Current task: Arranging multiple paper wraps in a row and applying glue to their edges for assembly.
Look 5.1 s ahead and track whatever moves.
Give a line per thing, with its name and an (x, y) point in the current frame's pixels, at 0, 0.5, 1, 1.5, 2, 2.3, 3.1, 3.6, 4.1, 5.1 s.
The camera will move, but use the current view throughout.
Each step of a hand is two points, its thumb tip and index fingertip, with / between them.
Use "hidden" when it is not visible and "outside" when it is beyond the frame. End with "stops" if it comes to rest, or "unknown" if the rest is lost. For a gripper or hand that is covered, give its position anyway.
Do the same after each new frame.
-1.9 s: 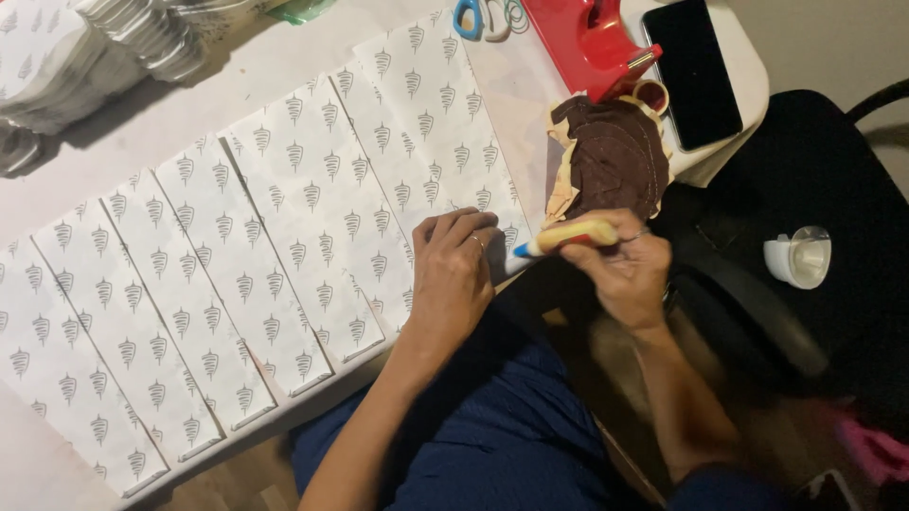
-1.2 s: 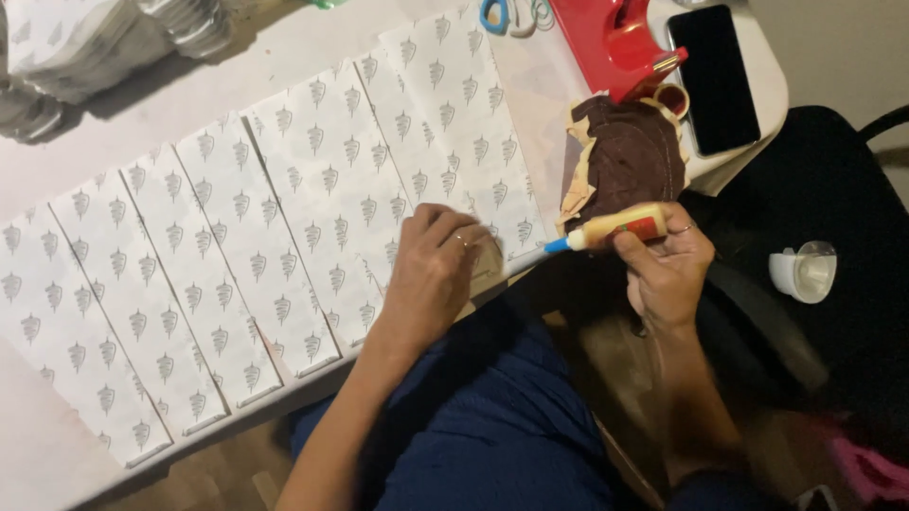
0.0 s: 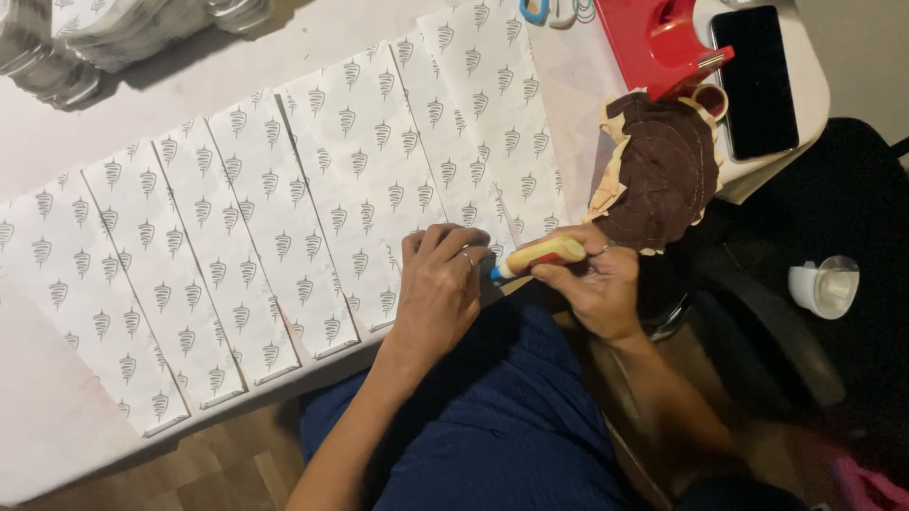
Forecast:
yellow glue bottle with blue tip: (540, 255) (575, 243) (474, 282) (511, 268) (511, 267) (506, 267) (437, 290) (424, 298) (402, 308) (334, 337)
left hand: (474, 259)/(489, 257) (435, 278)/(437, 277) (443, 321)/(434, 292) (434, 298)/(431, 289) (409, 292)/(431, 289) (359, 305)/(367, 304) (374, 336)/(360, 324) (378, 339)/(364, 319) (355, 323)/(360, 323) (317, 371)/(304, 343)
right hand: (534, 266)/(543, 242) (582, 250)/(595, 230) (473, 293)/(478, 268) (518, 276)/(522, 254) (515, 274)/(523, 250) (507, 273)/(518, 249) (434, 301)/(436, 276) (426, 305)/(426, 283) (407, 319)/(409, 293) (338, 348)/(334, 325)

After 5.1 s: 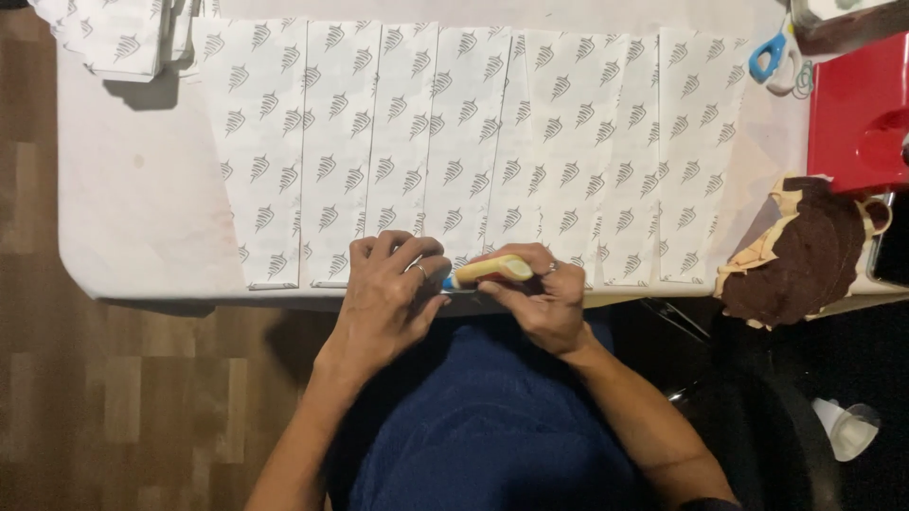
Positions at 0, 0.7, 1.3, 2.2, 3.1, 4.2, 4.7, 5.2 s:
yellow glue bottle with blue tip: (490, 271) (501, 273) (507, 271) (453, 265) (438, 263) (364, 260) (377, 262) (293, 257)
left hand: (441, 296)/(448, 266) (436, 273)/(448, 266) (380, 267)/(381, 264) (380, 282)/(381, 266) (316, 257)/(314, 256) (323, 274)/(312, 261) (290, 263)/(307, 264) (252, 275)/(242, 266)
right hand: (487, 283)/(497, 260) (495, 283)/(505, 260) (506, 278)/(513, 257) (442, 279)/(448, 257) (437, 274)/(442, 252) (353, 276)/(357, 252) (368, 277)/(371, 253) (290, 277)/(291, 250)

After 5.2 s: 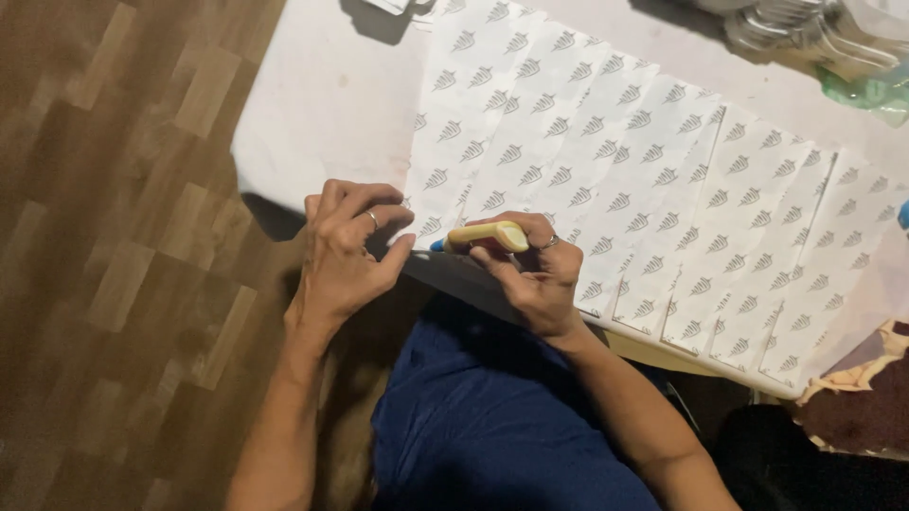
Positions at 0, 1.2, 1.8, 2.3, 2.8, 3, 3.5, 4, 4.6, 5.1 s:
yellow glue bottle with blue tip: (483, 237) (444, 226) (630, 306) outside outside outside outside stops
round brown cloth pad with cream edge: (862, 397) (862, 397) (862, 397) (862, 397) (862, 397) (862, 397) (862, 397) (862, 397) outside outside
white leaf-print paper wrap: (831, 273) (831, 273) (831, 273) (831, 273) (831, 273) (831, 273) outside outside outside outside
left hand: (412, 236)/(409, 224) (397, 241)/(411, 224) (325, 292)/(327, 265) (468, 249)/(461, 262) (669, 289)/(644, 299) (765, 360)/(732, 349) (801, 382)/(846, 370) (790, 383)/(823, 364) (804, 403)/(866, 375) (780, 411)/(858, 368)
right hand: (467, 254)/(483, 230) (433, 240)/(443, 218) (629, 300)/(626, 257) (895, 297)/outside outside/(907, 291) (877, 271)/(874, 277) (835, 384)/(857, 357) (829, 399)/(849, 380) (835, 406)/(906, 391) outside

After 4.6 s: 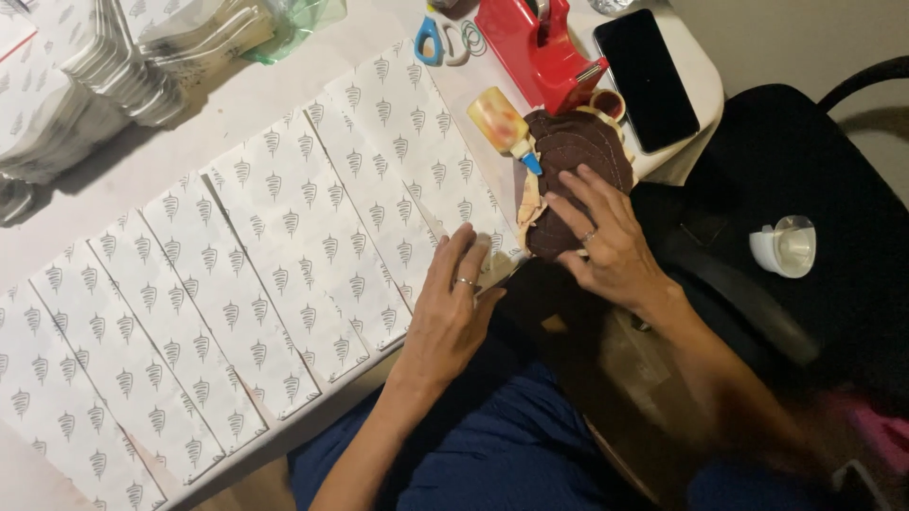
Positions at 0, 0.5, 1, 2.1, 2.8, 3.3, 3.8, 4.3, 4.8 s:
yellow glue bottle with blue tip: (501, 126) (501, 126) (501, 126) (501, 126) (526, 102) (491, 54) (509, 110) stops
round brown cloth pad with cream edge: (571, 177) (722, 141) (533, 317) (577, 307) (670, 170) (574, 169) stops
white leaf-print paper wrap: (429, 159) (423, 161) (409, 169) (407, 171) (410, 156) (410, 156) (410, 156) (416, 162) (426, 161)
left hand: (504, 285)/(487, 239) (505, 302)/(486, 233) (436, 294)/(449, 233) (435, 238)/(461, 204) (513, 110)/(523, 87) (494, 91)/(489, 21) (477, 250)/(479, 214) (486, 271)/(482, 248) (489, 270)/(481, 259)
right hand: (550, 239)/(546, 196) (754, 156)/(773, 111) (507, 312)/(501, 278) (563, 306)/(556, 288) (695, 172)/(675, 133) (600, 237)/(539, 180) (571, 233)/(522, 216) (509, 261)/(497, 247) (511, 256)/(506, 247)

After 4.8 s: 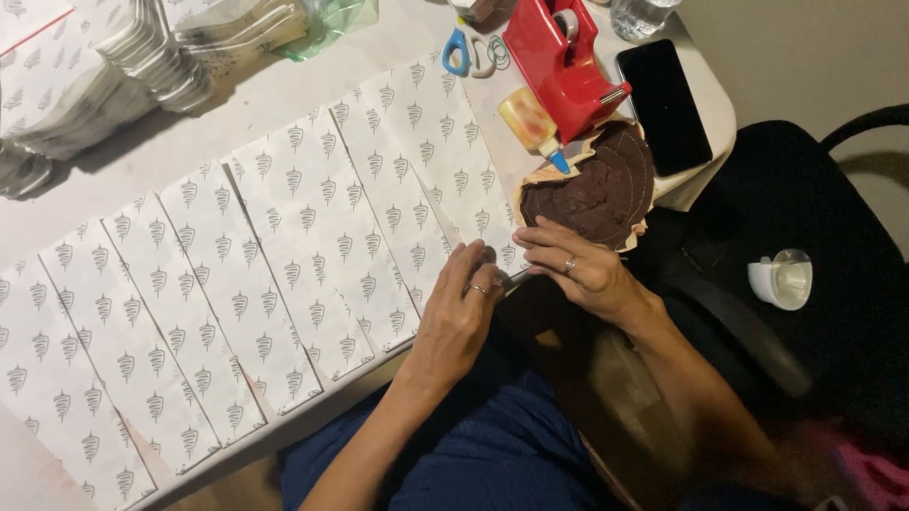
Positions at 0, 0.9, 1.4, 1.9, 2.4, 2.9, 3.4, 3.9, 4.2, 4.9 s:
left hand: (500, 279)/(493, 268) (494, 280)/(492, 280) (492, 278)/(485, 279) (484, 271)/(485, 267) (487, 276)/(481, 264) (511, 267)/(486, 255) (495, 276)/(483, 264) (504, 276)/(488, 259) (486, 280)/(486, 263) (435, 324)/(430, 311)
right hand: (522, 267)/(519, 257) (523, 264)/(521, 265) (514, 261)/(527, 256) (512, 243)/(518, 237) (510, 246)/(518, 235) (514, 243)/(519, 234) (498, 252)/(519, 237) (508, 246)/(518, 235) (514, 243)/(517, 235) (456, 313)/(443, 295)

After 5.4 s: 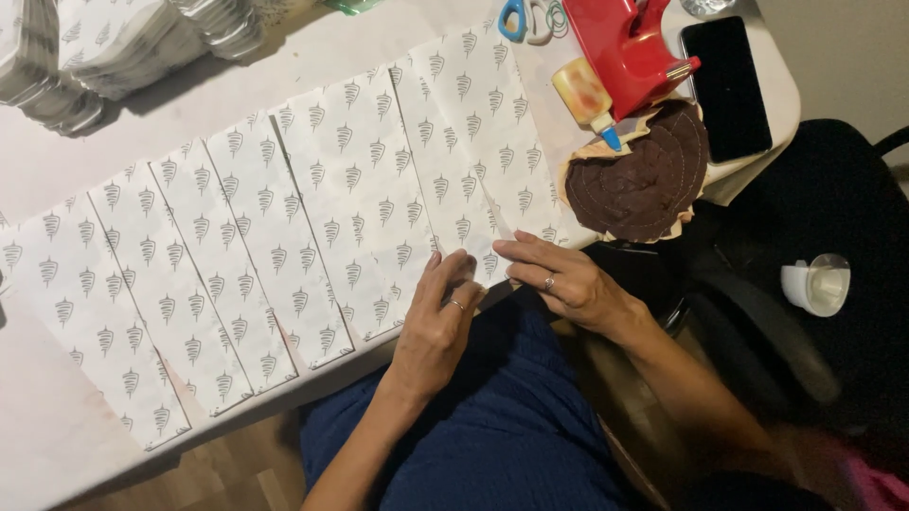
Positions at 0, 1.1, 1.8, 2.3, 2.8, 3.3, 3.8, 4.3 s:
white leaf-print paper wrap: (403, 192) (403, 192) (403, 192) (403, 192) (403, 192) (379, 196) stops
left hand: (479, 288)/(476, 285) (471, 274)/(461, 257) (473, 281)/(464, 255) (470, 281)/(468, 255) (446, 313)/(438, 291) (419, 316)/(405, 295) (425, 312)/(418, 298) (420, 317)/(416, 310)
right hand: (508, 279)/(504, 271) (492, 254)/(495, 240) (497, 250)/(498, 239) (500, 247)/(494, 238) (491, 261)/(478, 245) (440, 313)/(429, 290) (434, 312)/(432, 300) (445, 304)/(445, 297)

